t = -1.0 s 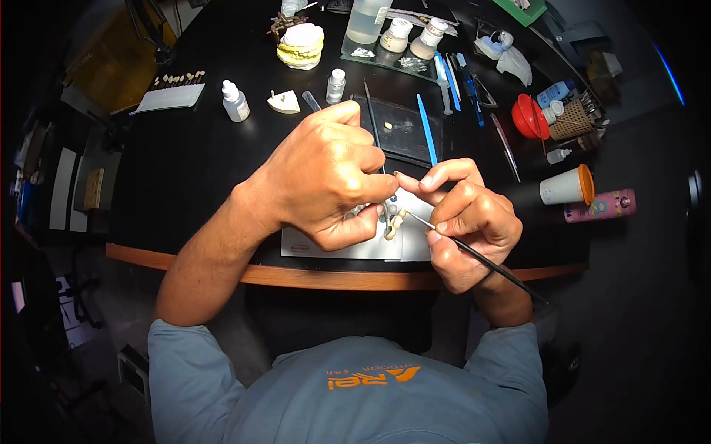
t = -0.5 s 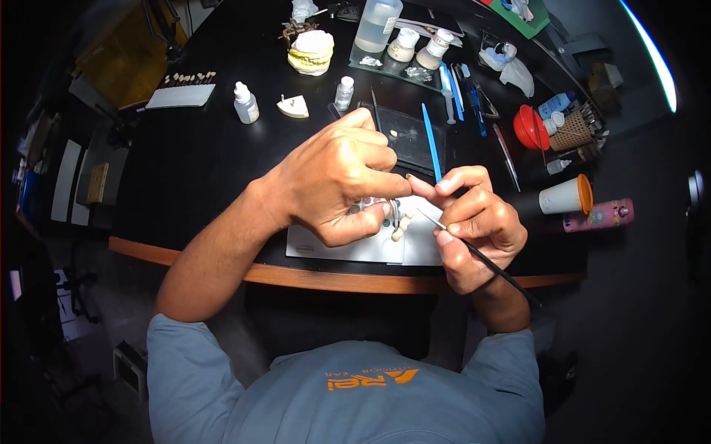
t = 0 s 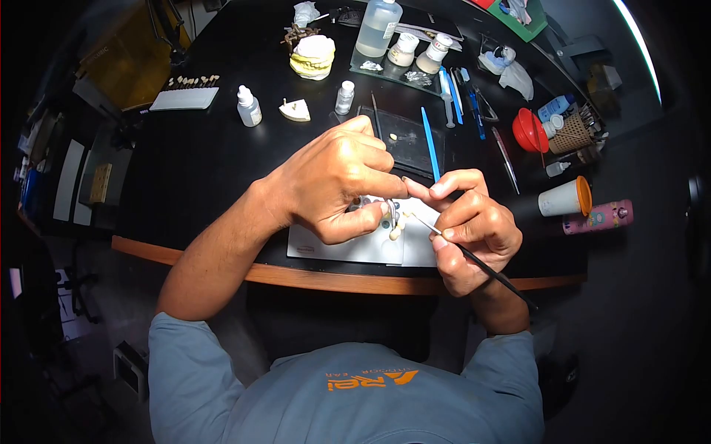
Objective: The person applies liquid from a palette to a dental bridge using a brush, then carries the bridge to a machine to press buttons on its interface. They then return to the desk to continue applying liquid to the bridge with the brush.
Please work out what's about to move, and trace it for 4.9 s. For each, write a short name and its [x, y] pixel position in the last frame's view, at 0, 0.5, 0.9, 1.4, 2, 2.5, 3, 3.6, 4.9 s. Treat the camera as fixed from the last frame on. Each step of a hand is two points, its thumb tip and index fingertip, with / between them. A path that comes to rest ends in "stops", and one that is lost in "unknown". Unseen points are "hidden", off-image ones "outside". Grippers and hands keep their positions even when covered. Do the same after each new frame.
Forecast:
thin black brush with metal ferrule: [473, 259] [468, 262] [468, 265] [465, 264] [473, 262] [469, 264] [469, 265] [499, 184] [415, 159]
white dental bridge: [399, 226] [398, 226] [398, 226] [398, 222] [414, 199] [415, 200] [413, 199] [399, 153] [351, 45]
metal forceps: [391, 211] [391, 211] [391, 210] [392, 205] [399, 194] [399, 193] [398, 193] [382, 148] [340, 86]
left hand: [366, 214]/[410, 194] [366, 213]/[410, 194] [365, 214]/[409, 194] [364, 214]/[409, 191] [379, 196]/[400, 183] [366, 201]/[405, 177] [379, 196]/[402, 185] [367, 150]/[392, 131] [343, 79]/[368, 70]
right hand: [434, 237]/[448, 235] [430, 245]/[443, 241] [429, 248]/[442, 246] [426, 247]/[437, 248] [432, 236]/[449, 238] [427, 236]/[442, 239] [430, 241]/[442, 243] [467, 146]/[475, 140] [426, 125]/[426, 120]

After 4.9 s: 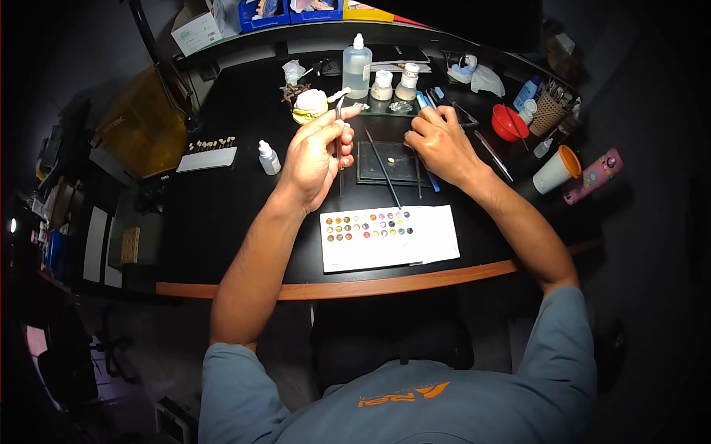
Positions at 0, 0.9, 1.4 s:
white dental bridge: [339, 94] [332, 91] [322, 84]
metal forceps: [339, 128] [331, 123] [321, 118]
left hand: [340, 121]/[357, 111] [332, 117]/[348, 107] [323, 111]/[339, 98]
right hand: [414, 143]/[413, 140] [402, 146]/[398, 146] [384, 155]/[402, 156]

